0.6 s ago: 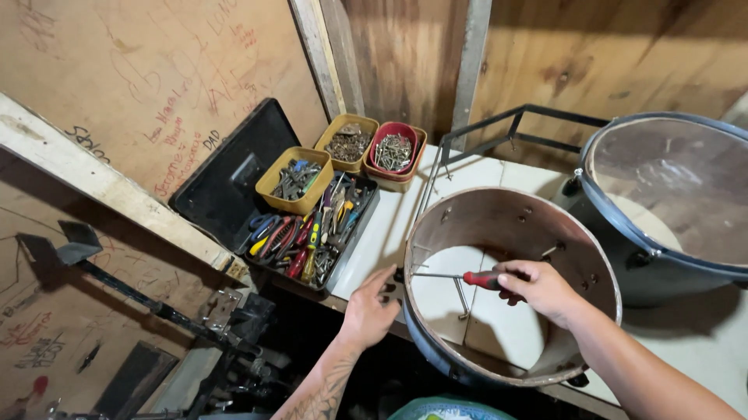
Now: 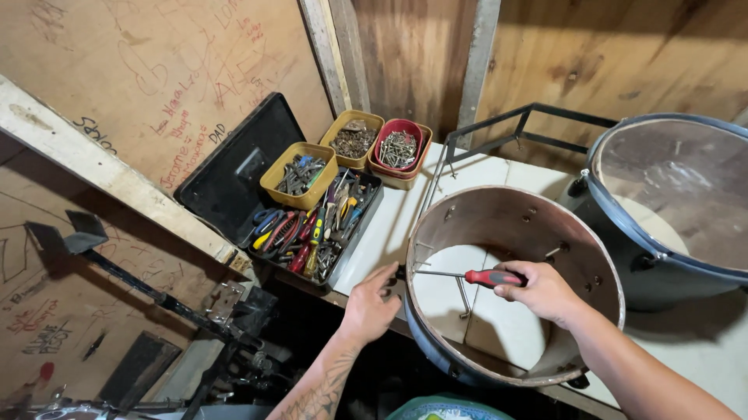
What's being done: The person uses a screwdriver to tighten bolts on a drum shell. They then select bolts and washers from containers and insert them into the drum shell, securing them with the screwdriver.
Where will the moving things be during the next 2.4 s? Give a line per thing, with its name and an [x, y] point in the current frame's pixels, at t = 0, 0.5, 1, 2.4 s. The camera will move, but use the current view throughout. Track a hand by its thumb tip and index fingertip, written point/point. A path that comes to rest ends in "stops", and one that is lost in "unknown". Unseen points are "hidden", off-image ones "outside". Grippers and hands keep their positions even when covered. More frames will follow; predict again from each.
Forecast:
right hand: [492, 293]/[494, 272] [493, 287]/[499, 274] [498, 279]/[497, 269] [483, 303]/[483, 294]

